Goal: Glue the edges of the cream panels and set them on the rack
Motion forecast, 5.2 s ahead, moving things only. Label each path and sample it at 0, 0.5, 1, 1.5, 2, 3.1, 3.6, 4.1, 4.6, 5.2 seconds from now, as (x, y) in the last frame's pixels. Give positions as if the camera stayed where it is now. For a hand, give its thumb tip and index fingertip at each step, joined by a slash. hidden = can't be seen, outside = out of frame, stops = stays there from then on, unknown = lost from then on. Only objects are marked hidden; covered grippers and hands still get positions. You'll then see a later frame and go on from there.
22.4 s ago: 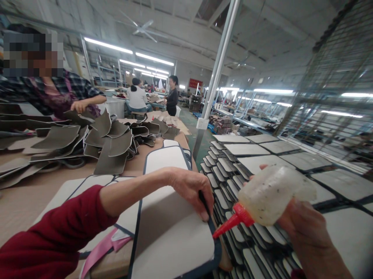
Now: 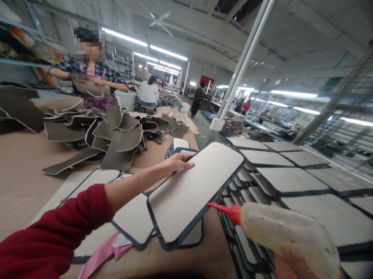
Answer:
translucent glue bottle with red nozzle: (283, 231) (300, 226) outside (357, 200) (342, 209) (327, 216) (313, 226) (308, 222) (304, 218) (292, 221)
cream panel with dark edging: (195, 192) (197, 191) (194, 202) (193, 200) (193, 202) (194, 199) (193, 200) stops
left hand: (200, 167)/(200, 160) (201, 167)/(202, 159) (204, 173)/(203, 165) (197, 175)/(196, 163) (195, 178)/(198, 166) (196, 176)/(201, 167) (197, 174)/(200, 165) (198, 171)/(202, 165) stops
right hand: (276, 236)/(290, 220) (316, 233)/(313, 210) outside outside (360, 212)/(363, 199) (328, 214)/(344, 214) (305, 229)/(320, 222) unknown

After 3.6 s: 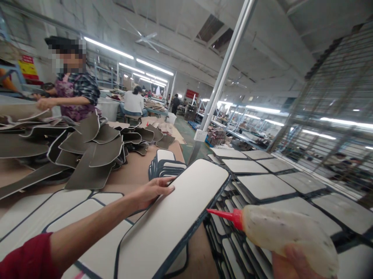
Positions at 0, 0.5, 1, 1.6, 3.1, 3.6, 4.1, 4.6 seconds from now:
translucent glue bottle with red nozzle: (283, 233) (279, 230) (275, 226) (266, 231) hidden hidden hidden (244, 227)
cream panel with dark edging: (174, 219) (175, 222) (174, 222) (172, 222) (180, 208) (180, 204) (179, 205) (187, 208)
left hand: (178, 190)/(182, 179) (179, 186)/(184, 179) (179, 187)/(183, 179) (179, 186)/(182, 177) (181, 181)/(184, 174) (180, 180)/(183, 173) (181, 178)/(180, 169) (187, 188)/(194, 178)

